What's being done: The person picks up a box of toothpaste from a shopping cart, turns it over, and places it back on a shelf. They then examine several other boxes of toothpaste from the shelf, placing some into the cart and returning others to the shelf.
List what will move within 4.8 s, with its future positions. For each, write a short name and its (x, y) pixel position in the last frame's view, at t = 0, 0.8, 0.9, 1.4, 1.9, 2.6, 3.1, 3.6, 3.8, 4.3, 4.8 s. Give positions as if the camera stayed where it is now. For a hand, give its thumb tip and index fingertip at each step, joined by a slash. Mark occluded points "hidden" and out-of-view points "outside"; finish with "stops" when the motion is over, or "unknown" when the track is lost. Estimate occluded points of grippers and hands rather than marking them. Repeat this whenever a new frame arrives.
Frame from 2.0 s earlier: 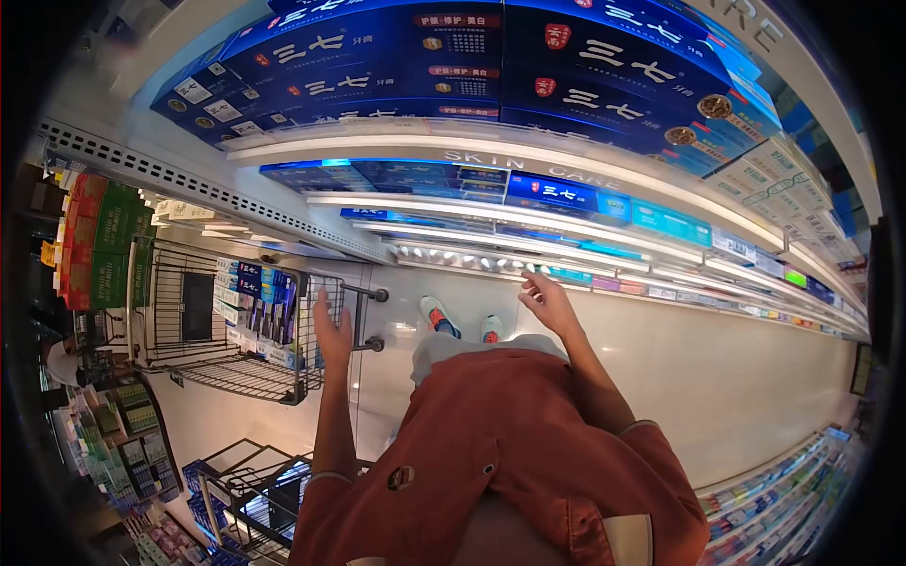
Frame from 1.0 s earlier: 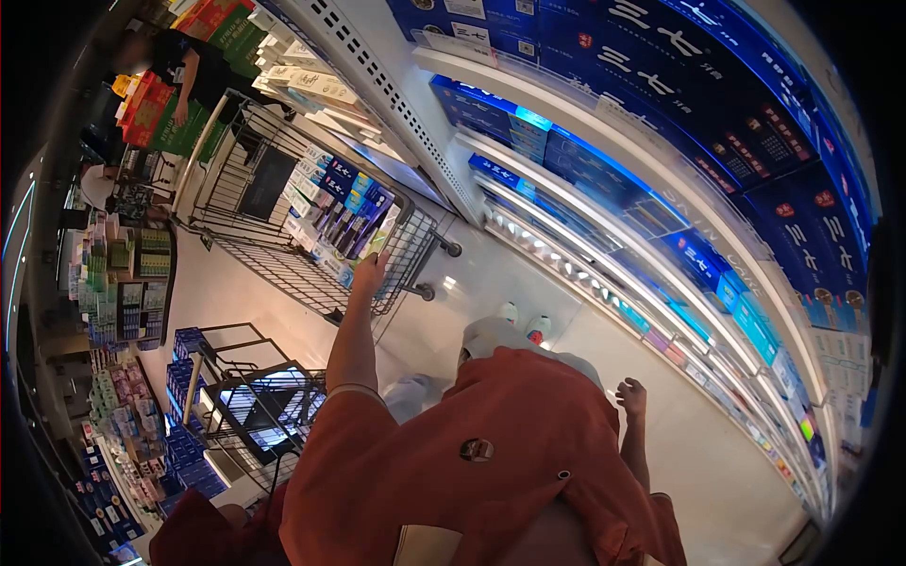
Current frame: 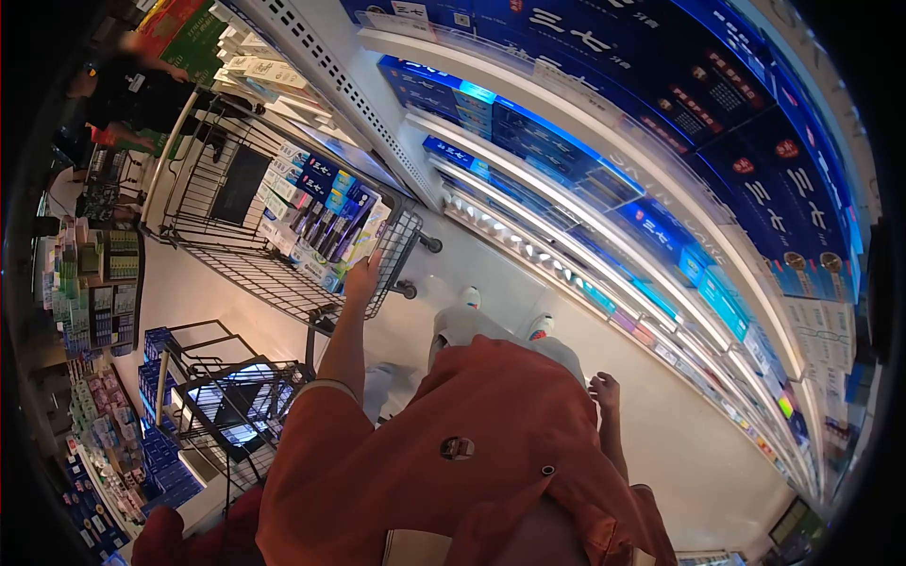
wire shopping cart: (287, 209) (360, 264) (361, 268) (388, 264) (421, 281) (473, 325) (491, 339) (515, 364) (512, 368) (494, 355) (494, 355)
blue toothpaste box: (321, 195) (321, 195) (321, 195) (321, 195) (321, 195) (321, 195) (321, 195) (321, 195) (321, 195) (321, 195) (497, 289)
left hand: (377, 253)/(374, 266) (481, 311)/(469, 319) (484, 320)/(473, 327) (508, 330)/(501, 339) (539, 345)/(529, 351) (594, 380)/(583, 382) (612, 392)/(602, 391) (627, 404)/(615, 408) (633, 411)/(621, 411) (616, 392)/(597, 388) (579, 332)/(532, 337)
right hand: (593, 378)/(597, 374) (642, 388)/(643, 382) (641, 387)/(642, 380) (643, 378)/(645, 372) (661, 396)/(661, 390) (676, 408)/(675, 401) (686, 405)/(685, 396) (697, 414)/(696, 405) (695, 412)/(694, 403) (694, 418)/(693, 409) (694, 425)/(693, 417)

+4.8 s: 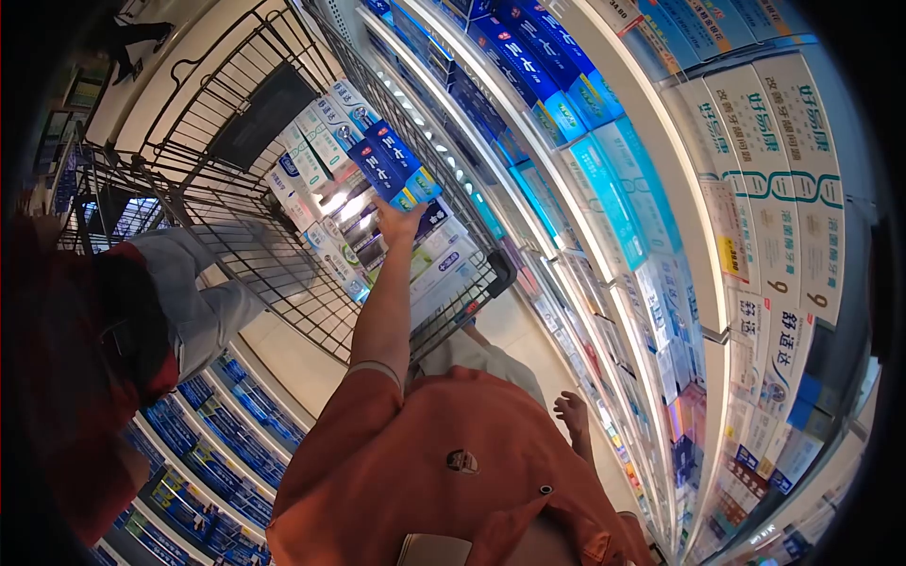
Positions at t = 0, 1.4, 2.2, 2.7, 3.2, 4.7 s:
blue toothpaste box: (382, 177) (473, 273) (574, 327) (563, 320) (558, 334) (551, 351)
left hand: (423, 207)/(371, 196) (491, 318)/(486, 304) (547, 355)/(543, 345) (533, 351)/(534, 342) (526, 360)/(530, 350) (514, 374)/(523, 356)
right hand: (557, 400)/(561, 393) (528, 347)/(552, 315) (649, 385)/(637, 363) (650, 367)/(622, 355) (649, 373)/(626, 362) (623, 398)/(618, 380)

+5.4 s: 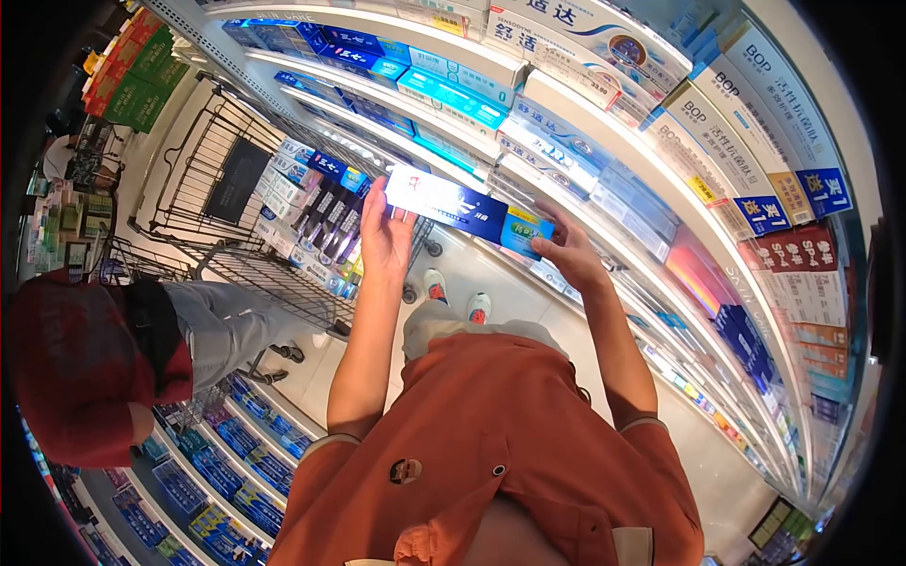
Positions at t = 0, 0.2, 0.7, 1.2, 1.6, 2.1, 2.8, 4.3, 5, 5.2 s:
blue toothpaste box: (469, 212) (457, 196) (407, 115) (380, 66) (379, 61) (363, 57) (352, 57) stops
left hand: (379, 194)/(383, 179) (371, 176)/(380, 166) (351, 109)/(348, 103) (353, 52)/(347, 59) (353, 48)/(343, 58) (344, 46)/(330, 65) (346, 47)/(332, 64) (343, 45)/(336, 61) (327, 76)/(317, 88) (313, 126)/(299, 135)
right hand: (532, 244)/(536, 205) (519, 232)/(528, 193) (457, 157)/(471, 122) (417, 95)/(433, 68) (418, 93)/(441, 72) (396, 81)/(417, 69) (391, 83)/(408, 69) (393, 83)/(409, 74) (392, 87)/(408, 69) (389, 114)/(402, 94)

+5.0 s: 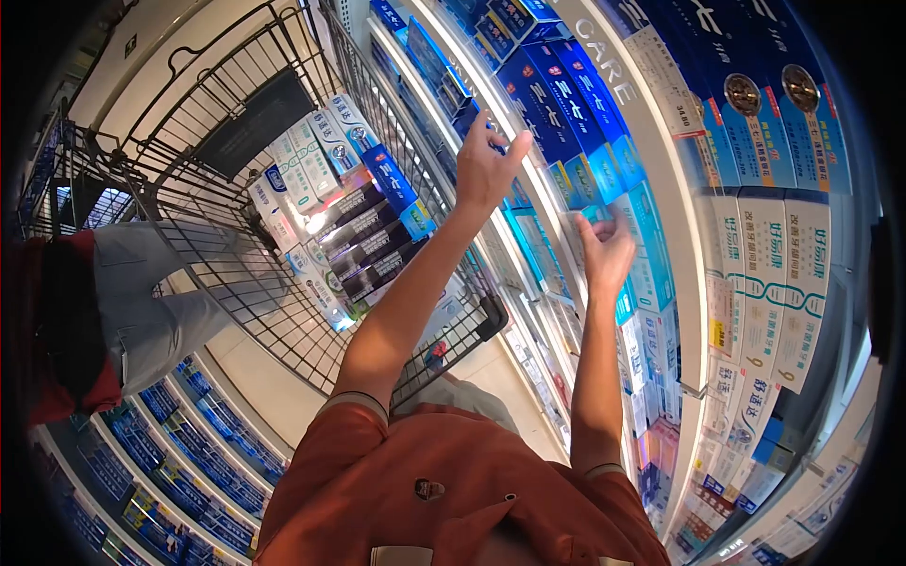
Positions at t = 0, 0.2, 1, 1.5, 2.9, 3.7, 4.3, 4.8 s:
blue toothpaste box: (398, 191) (398, 191) (396, 192) (394, 208) (619, 477) (615, 474) stops
left hand: (525, 139)/(478, 116) (439, 166)/(402, 151) (405, 181)/(367, 178) (389, 193)/(360, 185) (602, 464)/(601, 456) (606, 459)/(604, 451) (602, 452)/(599, 445) (604, 467)/(614, 441)
right hand: (579, 221)/(605, 210) (564, 265)/(587, 247) (517, 368)/(526, 350) (517, 380)/(524, 362) (631, 499)/(640, 479) (636, 495)/(628, 480) (635, 496)/(627, 477) (629, 493)/(632, 478)

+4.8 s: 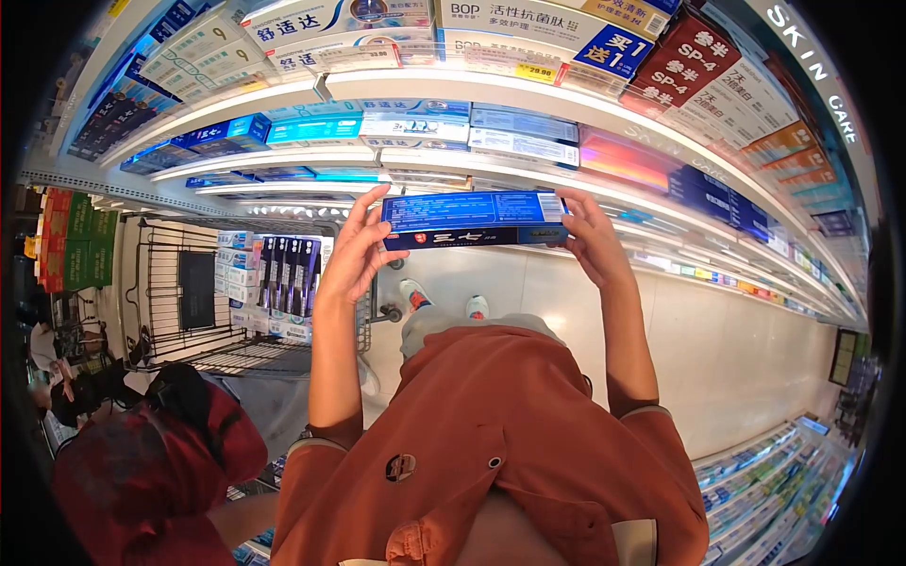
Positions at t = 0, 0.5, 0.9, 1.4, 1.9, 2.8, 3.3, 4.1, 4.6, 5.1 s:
blue toothpaste box: (474, 218) (465, 220) (468, 212) (467, 210) (427, 188) (241, 143) (229, 132) (215, 130) stops
left hand: (387, 220)/(390, 193) (373, 233)/(374, 194) (384, 238)/(373, 193) (352, 223)/(368, 178) (340, 208)/(342, 175) (206, 157)/(203, 146) (202, 144)/(199, 140) (207, 147)/(202, 149) stops
right hand: (567, 212)/(556, 195) (555, 236)/(545, 202) (564, 220)/(553, 194) (576, 209)/(563, 199) (519, 222)/(530, 158) (293, 152)/(303, 112) (268, 136)/(279, 113) (246, 140)/(259, 115) (246, 140)/(256, 116) (247, 138)/(254, 108)

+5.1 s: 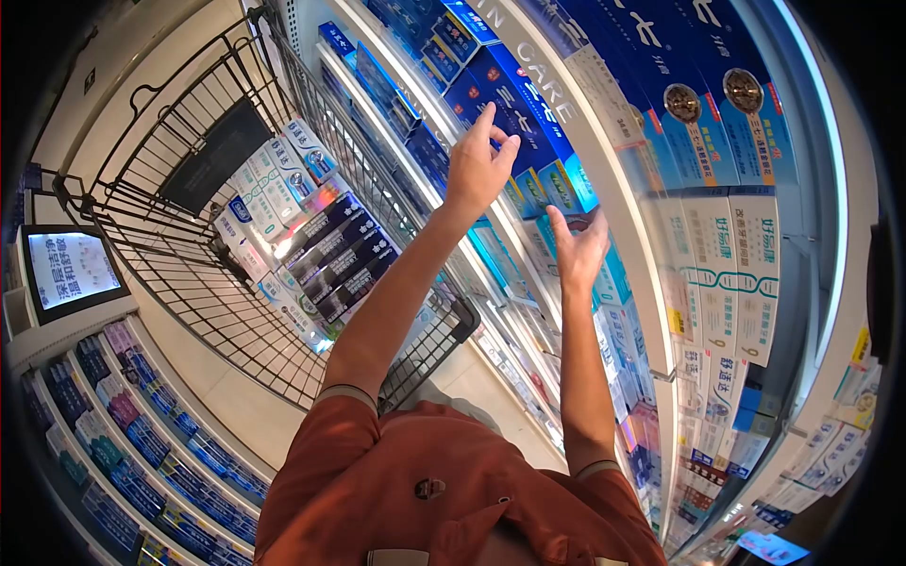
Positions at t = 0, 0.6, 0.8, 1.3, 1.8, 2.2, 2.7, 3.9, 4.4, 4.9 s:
left hand: (516, 141)/(490, 106) (515, 142)/(490, 106) (511, 136)/(484, 102) (497, 93)/(460, 67) (500, 95)/(461, 67) (501, 102)/(463, 73) (498, 98)/(462, 71) (492, 97)/(457, 72) (495, 102)/(460, 75) (507, 147)/(475, 118)

